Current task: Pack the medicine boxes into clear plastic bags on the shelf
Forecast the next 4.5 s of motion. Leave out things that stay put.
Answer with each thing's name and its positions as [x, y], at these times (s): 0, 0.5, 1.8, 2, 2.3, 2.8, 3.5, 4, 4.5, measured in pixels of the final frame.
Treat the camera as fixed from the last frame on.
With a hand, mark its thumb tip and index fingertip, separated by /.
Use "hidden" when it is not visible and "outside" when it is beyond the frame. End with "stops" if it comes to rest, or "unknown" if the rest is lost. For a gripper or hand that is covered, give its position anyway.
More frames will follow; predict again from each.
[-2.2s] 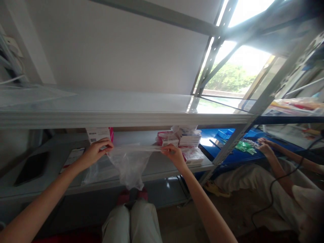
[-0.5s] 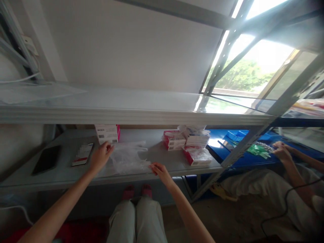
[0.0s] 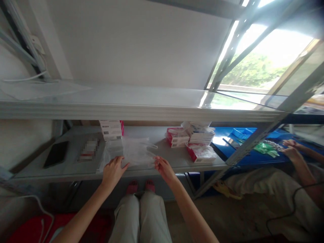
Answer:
clear plastic bag: [137, 153] [141, 153] [138, 156] [138, 156] [135, 156] [132, 159] [128, 169] [127, 167] [125, 163]
left hand: [128, 163]/[124, 160] [132, 156]/[131, 153] [123, 176]/[127, 173] [115, 174]/[123, 171] [108, 171]/[115, 167] [101, 178]/[111, 176] [104, 178]/[101, 177] [101, 179]/[95, 176] [112, 166]/[108, 161]
right hand: [158, 157]/[155, 158] [164, 156]/[164, 156] [167, 162]/[165, 160] [167, 162]/[165, 159] [164, 163]/[164, 163] [166, 167]/[164, 164] [113, 145]/[116, 146] [123, 143]/[122, 144] [112, 138]/[111, 140]

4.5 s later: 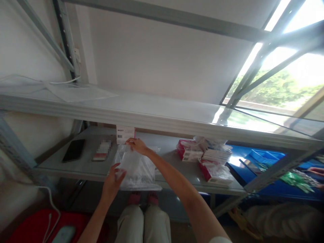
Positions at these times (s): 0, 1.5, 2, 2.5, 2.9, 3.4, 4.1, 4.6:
clear plastic bag: [137, 170] [135, 162] [137, 163] [136, 165] [135, 165] [132, 166] [128, 166] [127, 166]
left hand: [125, 172]/[121, 165] [111, 166]/[115, 160] [136, 164]/[135, 156] [130, 164]/[127, 157] [116, 161]/[115, 154] [132, 181]/[138, 172] [123, 182]/[127, 172] [123, 185]/[128, 176]
right hand: [127, 143]/[125, 145] [142, 145]/[143, 145] [134, 152]/[134, 145] [135, 151]/[135, 145] [134, 150]/[134, 146] [131, 149]/[131, 149] [127, 148]/[126, 147] [127, 148]/[127, 143]

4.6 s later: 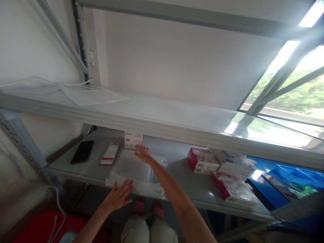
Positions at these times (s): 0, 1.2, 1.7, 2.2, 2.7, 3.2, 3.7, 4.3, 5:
clear plastic bag: [134, 172] [140, 174] [144, 177] [154, 176] [146, 174] stops
clear plastic bag: [237, 188] [237, 188] [237, 188] [237, 188] [233, 189] [235, 191] [224, 188] [180, 169] [177, 168]
stack of pink and white medicine boxes: [234, 190] [234, 190] [234, 190] [234, 190] [232, 193] [237, 197] [225, 196] [181, 177] [180, 174]
left hand: [130, 194]/[135, 185] [134, 168]/[130, 159] unknown
right hand: [135, 153]/[135, 147] [153, 160]/[151, 154] [154, 190]/[155, 175] [229, 178]/[221, 168] [246, 190]/[239, 182] [239, 184]/[231, 177] [231, 182]/[227, 181] [185, 164]/[182, 162] [192, 164]/[188, 164]

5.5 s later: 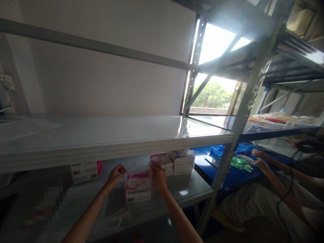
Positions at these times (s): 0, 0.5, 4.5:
clear plastic bag: [138, 181] [140, 183] [139, 194]
stack of pink and white medicine boxes: [138, 188] [138, 188] [139, 177]
left hand: [128, 171]/[125, 172] [123, 167]/[124, 165] [129, 190]/[131, 166]
right hand: [153, 169]/[150, 170] [165, 169]/[162, 165] [145, 185]/[147, 166]

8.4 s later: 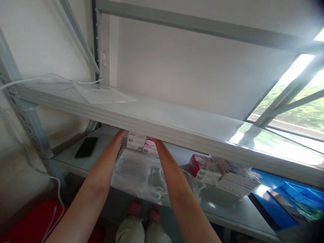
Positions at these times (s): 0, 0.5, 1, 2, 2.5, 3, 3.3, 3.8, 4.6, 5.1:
clear plastic bag: [185, 184] [185, 184] [185, 187] [184, 195] [183, 199] [190, 202] [196, 210] [190, 211] [183, 201] [170, 187]

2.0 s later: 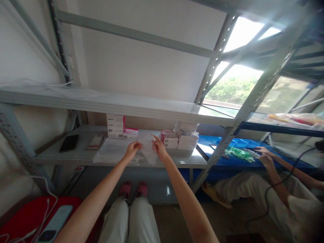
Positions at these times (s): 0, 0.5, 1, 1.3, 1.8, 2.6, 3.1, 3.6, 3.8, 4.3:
clear plastic bag: [147, 146] [149, 151] [153, 152] [155, 154] [154, 157] [149, 153] [142, 151] [139, 151] [140, 151] [142, 151]
left hand: [142, 145]/[140, 147] [135, 145]/[136, 142] [137, 144]/[140, 143] [143, 147]/[146, 145] [143, 164]/[143, 166] [136, 146]/[136, 146] [135, 139]/[133, 140] [128, 138]/[127, 138] [134, 142]/[130, 142] [138, 157]/[135, 158]
right hand: [154, 143]/[153, 136] [166, 141]/[167, 136] unknown

